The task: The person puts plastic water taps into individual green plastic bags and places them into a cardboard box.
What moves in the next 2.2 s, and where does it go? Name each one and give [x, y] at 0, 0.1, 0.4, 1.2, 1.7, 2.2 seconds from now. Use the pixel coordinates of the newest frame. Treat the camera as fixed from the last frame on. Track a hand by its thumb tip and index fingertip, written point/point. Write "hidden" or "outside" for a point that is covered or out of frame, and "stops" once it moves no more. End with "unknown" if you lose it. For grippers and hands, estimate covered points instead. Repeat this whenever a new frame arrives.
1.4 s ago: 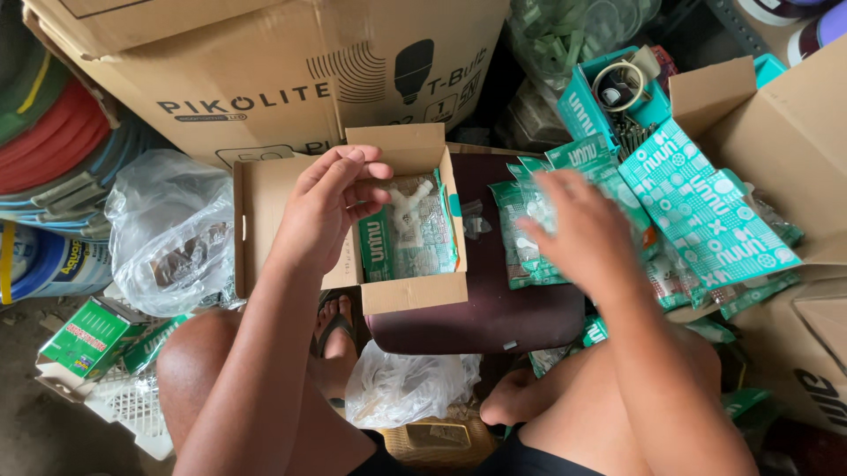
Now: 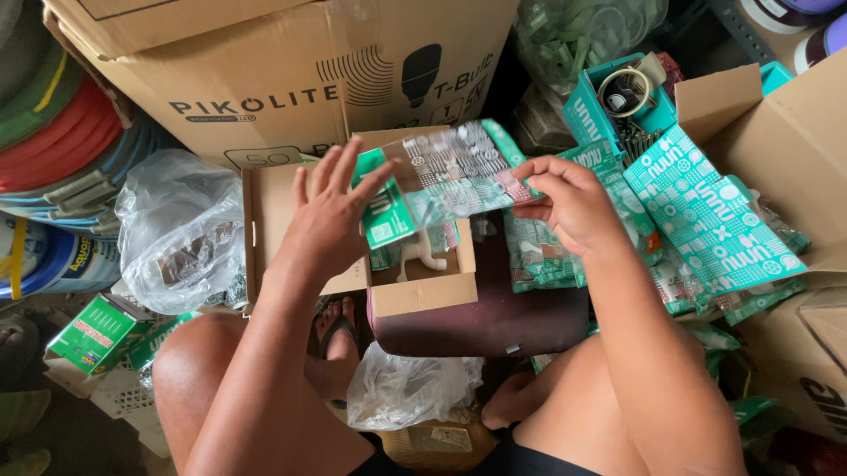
green and clear UNNU plastic bag: [443, 178] [450, 193] [445, 210] [486, 183] [473, 198] [491, 221]
left hand: [360, 233]/[391, 169] [382, 216]/[401, 186] [385, 201]/[385, 210] [414, 178]/[376, 143] [426, 221]/[445, 203] [451, 251]/[471, 245]
right hand: [531, 179]/[525, 167] [543, 163]/[522, 173] [536, 184]/[546, 207] [546, 179]/[557, 180] [419, 308]/[430, 269] [464, 234]/[466, 217]

